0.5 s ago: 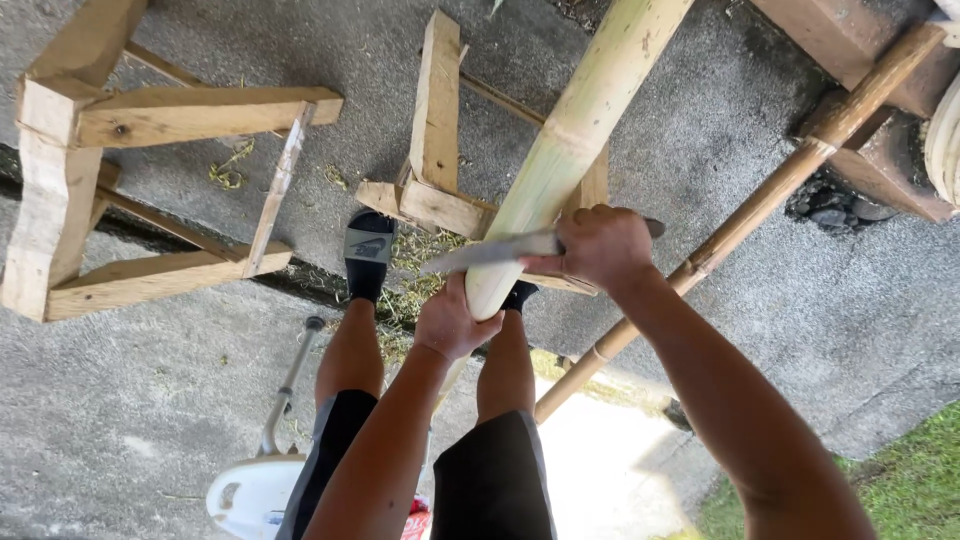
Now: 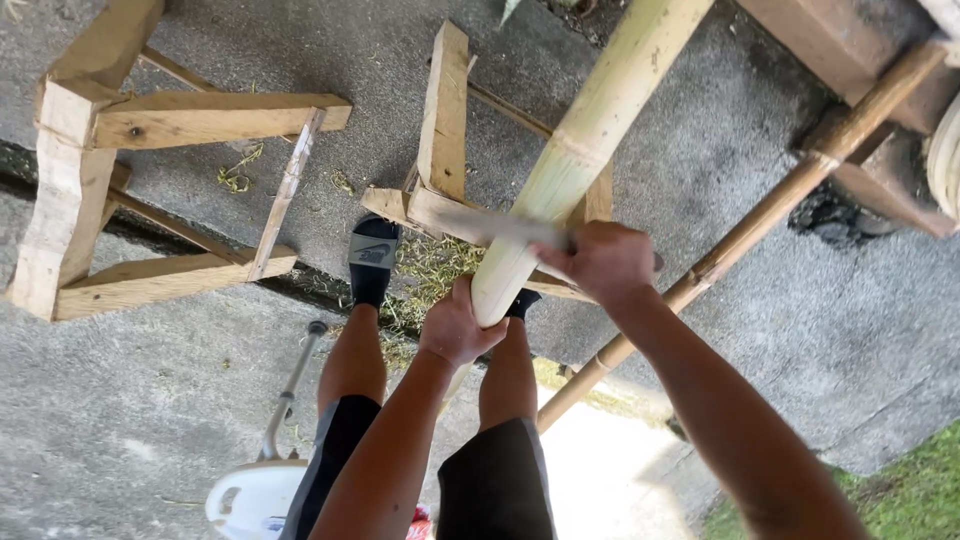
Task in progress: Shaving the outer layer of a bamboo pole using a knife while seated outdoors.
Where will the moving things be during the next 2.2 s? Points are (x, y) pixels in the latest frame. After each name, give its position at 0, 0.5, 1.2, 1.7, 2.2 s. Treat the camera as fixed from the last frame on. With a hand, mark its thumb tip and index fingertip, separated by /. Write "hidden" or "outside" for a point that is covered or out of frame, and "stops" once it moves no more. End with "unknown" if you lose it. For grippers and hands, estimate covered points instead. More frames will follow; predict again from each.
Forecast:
knife: (528, 231) (576, 163) (552, 191) (639, 203) (581, 432)
thick pale green bamboo pole: (583, 145) (585, 142) (580, 143) (577, 141) (624, 37)
left hand: (504, 319)/(470, 279) (502, 320)/(468, 276) (502, 320)/(468, 278) (498, 318)/(458, 271) (634, 69)/outside
right hand: (534, 259)/(584, 260) (578, 198)/(616, 222) (563, 212)/(608, 226) (641, 239)/(629, 279) (561, 443)/(560, 471)

